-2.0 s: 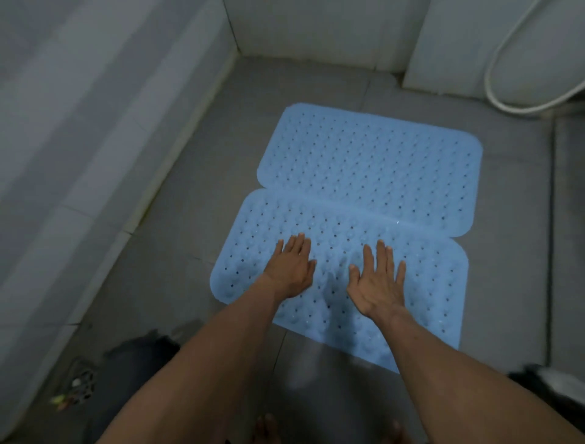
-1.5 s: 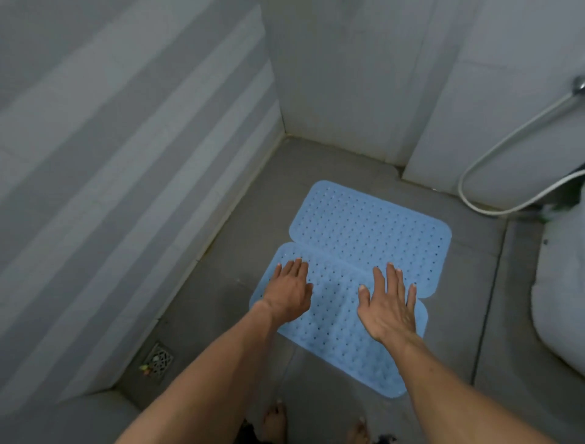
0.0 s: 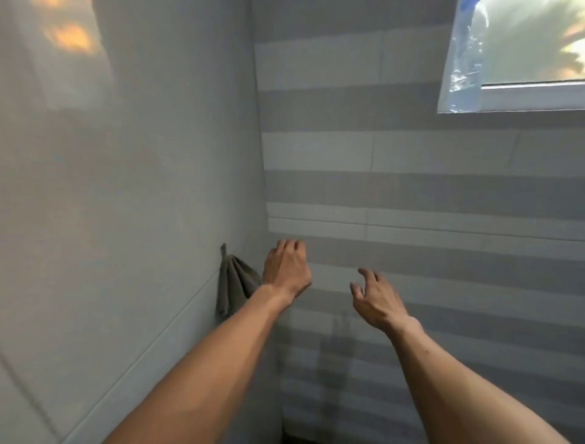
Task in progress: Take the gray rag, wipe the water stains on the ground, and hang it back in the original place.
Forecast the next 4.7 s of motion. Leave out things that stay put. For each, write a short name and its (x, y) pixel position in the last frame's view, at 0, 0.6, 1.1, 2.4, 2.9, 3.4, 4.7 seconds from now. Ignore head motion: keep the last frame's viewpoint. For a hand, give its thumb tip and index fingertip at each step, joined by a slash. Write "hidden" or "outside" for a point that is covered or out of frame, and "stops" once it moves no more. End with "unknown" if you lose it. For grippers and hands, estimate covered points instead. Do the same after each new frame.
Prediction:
gray rag: (236, 285) (245, 297) (315, 250) outside outside outside outside
left hand: (302, 260)/(301, 247) (220, 272)/(224, 271) (287, 221)/(282, 219) (443, 438)/(448, 442) outside outside outside
right hand: (353, 282)/(360, 270) (253, 274)/(250, 277) (346, 214)/(342, 215) outside outside outside outside

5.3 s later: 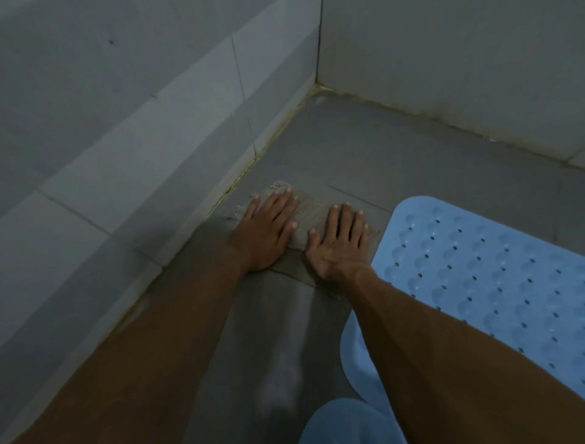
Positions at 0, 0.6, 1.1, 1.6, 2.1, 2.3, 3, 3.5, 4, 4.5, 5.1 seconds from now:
gray rag: (305, 231) (315, 197) (367, 162) (478, 180) outside outside outside outside outside outside outside
left hand: (292, 224)/(293, 200) (300, 196)/(302, 174) (362, 152)/(352, 136) (475, 169)/(458, 149) outside outside outside outside outside outside outside
right hand: (312, 229)/(337, 206) (321, 201)/(346, 180) (382, 156)/(392, 138) (496, 180)/(504, 160) outside outside outside outside outside outside outside

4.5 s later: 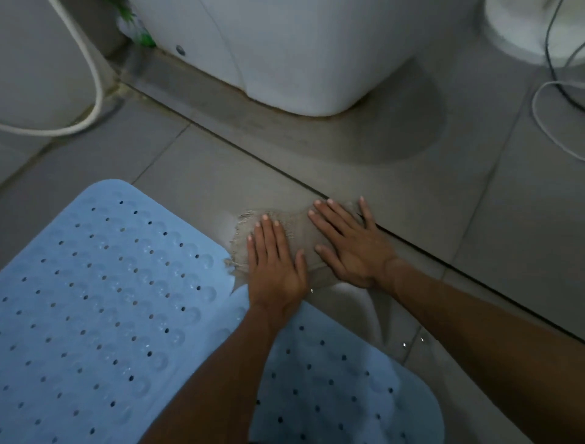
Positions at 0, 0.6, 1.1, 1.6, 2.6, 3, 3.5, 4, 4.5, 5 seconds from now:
gray rag: (304, 245) (320, 252) (463, 335) (531, 431) outside outside outside outside hidden hidden
left hand: (298, 251)/(275, 227) (312, 255)/(284, 230) (458, 336)/(427, 295) (524, 440)/(507, 381) outside outside outside unknown
right hand: (319, 245)/(315, 212) (336, 258)/(329, 222) (487, 348)/(481, 305) outside/(569, 411) outside outside outside outside unknown

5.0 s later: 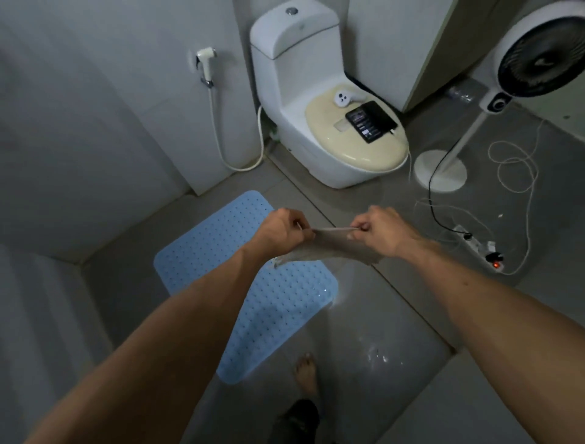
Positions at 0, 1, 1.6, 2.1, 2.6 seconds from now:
gray rag: (329, 245) (229, 102) outside hidden hidden
left hand: (311, 232)/(309, 232) (190, 107)/(180, 119) unknown
right hand: (348, 236)/(350, 233) (224, 58)/(212, 39) unknown

